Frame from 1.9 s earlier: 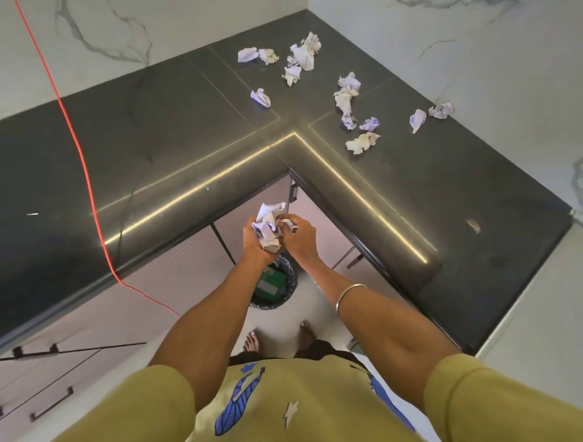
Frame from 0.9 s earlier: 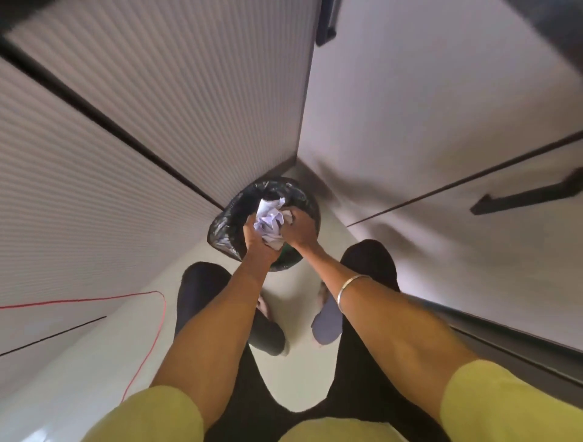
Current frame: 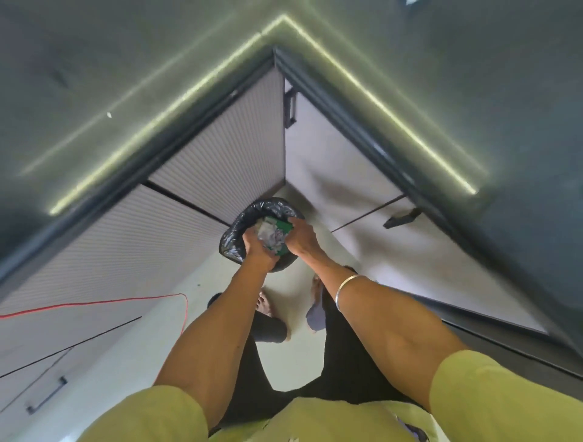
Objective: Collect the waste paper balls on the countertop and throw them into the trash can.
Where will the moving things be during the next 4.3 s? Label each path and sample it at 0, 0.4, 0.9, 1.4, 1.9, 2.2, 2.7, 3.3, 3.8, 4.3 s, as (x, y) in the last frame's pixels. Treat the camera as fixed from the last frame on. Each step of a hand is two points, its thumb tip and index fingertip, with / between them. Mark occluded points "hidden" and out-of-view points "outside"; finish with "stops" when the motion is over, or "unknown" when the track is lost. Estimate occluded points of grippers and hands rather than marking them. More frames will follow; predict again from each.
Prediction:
left hand: (260, 229)/(272, 230) (277, 198)/(286, 219) (273, 218)/(263, 208) (275, 130)/(265, 99) outside outside outside outside outside outside
right hand: (289, 233)/(287, 229) (304, 225)/(308, 214) (301, 211)/(311, 201) (319, 120)/(315, 110) outside outside outside outside outside outside

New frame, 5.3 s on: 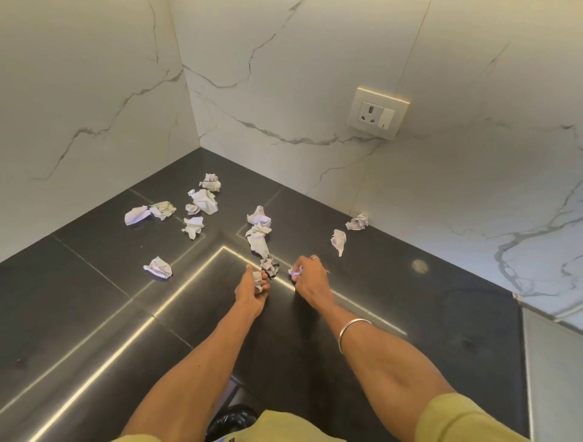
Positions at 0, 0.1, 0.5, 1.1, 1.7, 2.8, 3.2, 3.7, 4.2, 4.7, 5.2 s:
cream crumpled paper: (258, 281) (257, 280) (250, 284) (255, 288) (257, 285) (292, 270) (294, 260) (296, 263) (291, 264) (288, 277) (269, 284)
small purple paper ball: (296, 272) (291, 267) (255, 276) hidden hidden hidden hidden hidden hidden hidden hidden
oblong lilac paper wad: (338, 241) (338, 241) (338, 241) (338, 241) (338, 241) (339, 236) (351, 229) (348, 238) (308, 249) (286, 268) hidden
greyish paper ball: (357, 221) (357, 221) (357, 221) (357, 221) (357, 221) (357, 221) (364, 220) (354, 238) (319, 257) (300, 279) (292, 280)
left hand: (251, 266)/(261, 272) (247, 267)/(264, 271) (240, 270)/(258, 269) (254, 271)/(260, 277) (252, 267)/(260, 275) (300, 255)/(299, 258) (301, 244)/(300, 248) (302, 245)/(301, 249) (293, 242)/(299, 249) (290, 251)/(299, 262) (275, 265)/(276, 271)
right hand: (297, 277)/(294, 274) (289, 269)/(290, 267) (251, 278)/(253, 276) (274, 281)/(261, 263) (272, 272)/(264, 268) (331, 257)/(324, 241) (355, 237)/(357, 218) (350, 239)/(351, 232) (309, 246)/(311, 243) (287, 274)/(288, 267) (274, 273)/(282, 264)

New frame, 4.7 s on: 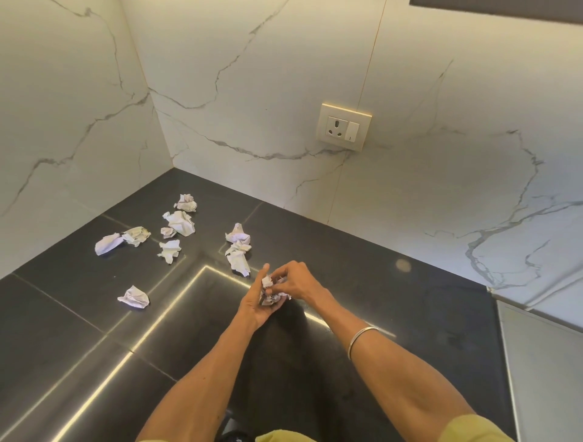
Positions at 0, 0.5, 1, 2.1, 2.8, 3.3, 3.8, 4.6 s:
cream crumpled paper: (271, 293) (251, 303) (220, 324) (194, 301) (200, 283) (202, 275) (202, 271) (202, 278)
greyish paper ball: (283, 293) (273, 299) hidden hidden hidden hidden hidden hidden
small white crumpled paper: (239, 247) (239, 247) (239, 247) (239, 247) (239, 247) (239, 247) (239, 246) (251, 252)
left hand: (271, 267)/(281, 277) (255, 283)/(258, 288) (224, 304)/(232, 306) (200, 283)/(195, 291) (206, 265)/(201, 273) (208, 258)/(205, 265) (207, 255)/(204, 263) (207, 260)/(206, 267)
right hand: (269, 291)/(270, 283) (255, 292)/(263, 281) (221, 299)/(209, 307) (218, 283)/(223, 270) (234, 277)/(234, 274) (236, 273)/(234, 265) (242, 249)/(238, 236) (248, 256)/(247, 246)

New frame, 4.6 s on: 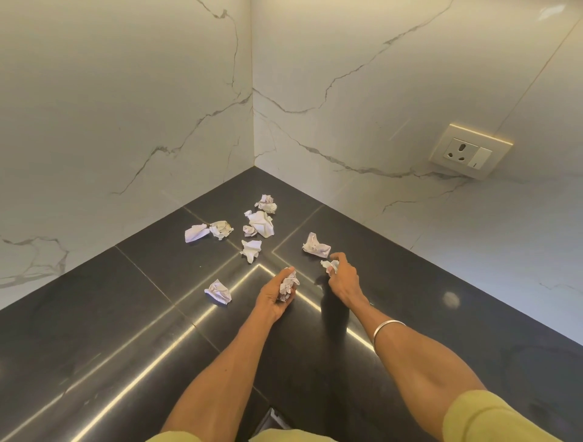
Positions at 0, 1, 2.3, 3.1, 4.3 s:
cream crumpled paper: (288, 286) (306, 328) (319, 434) outside outside
small white crumpled paper: (330, 266) (316, 354) hidden hidden hidden
left hand: (295, 270)/(292, 275) (312, 330)/(309, 334) outside outside outside
right hand: (331, 272)/(331, 260) (314, 324)/(310, 331) outside outside outside

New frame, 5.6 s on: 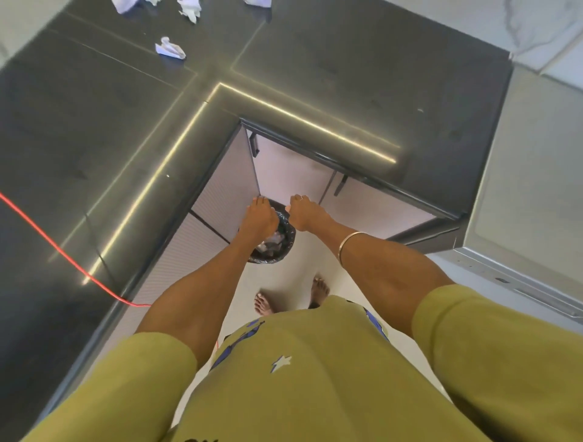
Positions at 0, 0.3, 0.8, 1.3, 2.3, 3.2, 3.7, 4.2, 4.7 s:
pale lilac crumpled paper: (259, 3) (259, 3) (259, 3) (259, 3) (259, 3) (244, 6) (210, 17) (138, 18) (126, 43)
folded purple-striped paper wad: (169, 48) (169, 48) (169, 48) (169, 48) (169, 48) (169, 48) (169, 48) (169, 48) (160, 34)
left hand: (268, 211)/(262, 205) (255, 169)/(250, 157) (236, 112)/(229, 100) (228, 73)/(217, 66) (229, 16)/(222, 8) outside/(231, 8) (197, 8)/(207, 5) outside/(138, 4) (117, 23)/(117, 20)
right hand: (291, 211)/(294, 200) (273, 172)/(279, 162) (260, 108)/(264, 100) (255, 64)/(259, 60) outside (253, 3)/(247, 1) outside outside (163, 39)/(158, 35)

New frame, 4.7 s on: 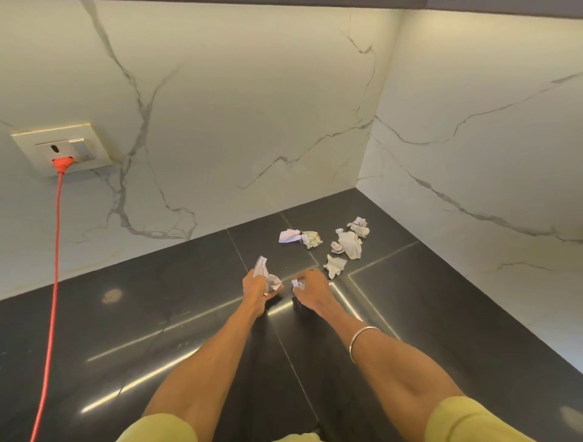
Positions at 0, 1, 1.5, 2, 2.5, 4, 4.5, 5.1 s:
pale lilac crumpled paper: (267, 275) (300, 289) (303, 286) (301, 287) (303, 289) (302, 279) (304, 281) (302, 286)
folded purple-striped paper wad: (297, 284) (297, 269) (294, 269) (291, 272) (291, 271) (293, 262) (294, 265) (285, 276)
jagged white paper ball: (334, 265) (334, 265) (334, 266) (335, 281) (300, 275) hidden hidden hidden
large white paper ball: (350, 243) (350, 243) (350, 243) (350, 243) (350, 243) (345, 261) (327, 254) (297, 267)
tiny paper ball: (336, 247) (336, 247) (336, 247) (336, 247) (336, 247) (336, 247) (326, 270) hidden
left hand: (269, 269)/(270, 266) (300, 267)/(305, 273) (301, 270)/(303, 274) (299, 271)/(302, 275) (291, 267)/(304, 275) (306, 267)/(303, 267) (305, 271)/(302, 271) (299, 265)/(306, 269)
right hand: (296, 289)/(295, 282) (298, 278)/(302, 269) (341, 280)/(337, 257) (342, 285)/(344, 287) (306, 278)/(305, 276) (349, 268)/(355, 258) (325, 257)/(324, 255) (301, 277)/(306, 271)

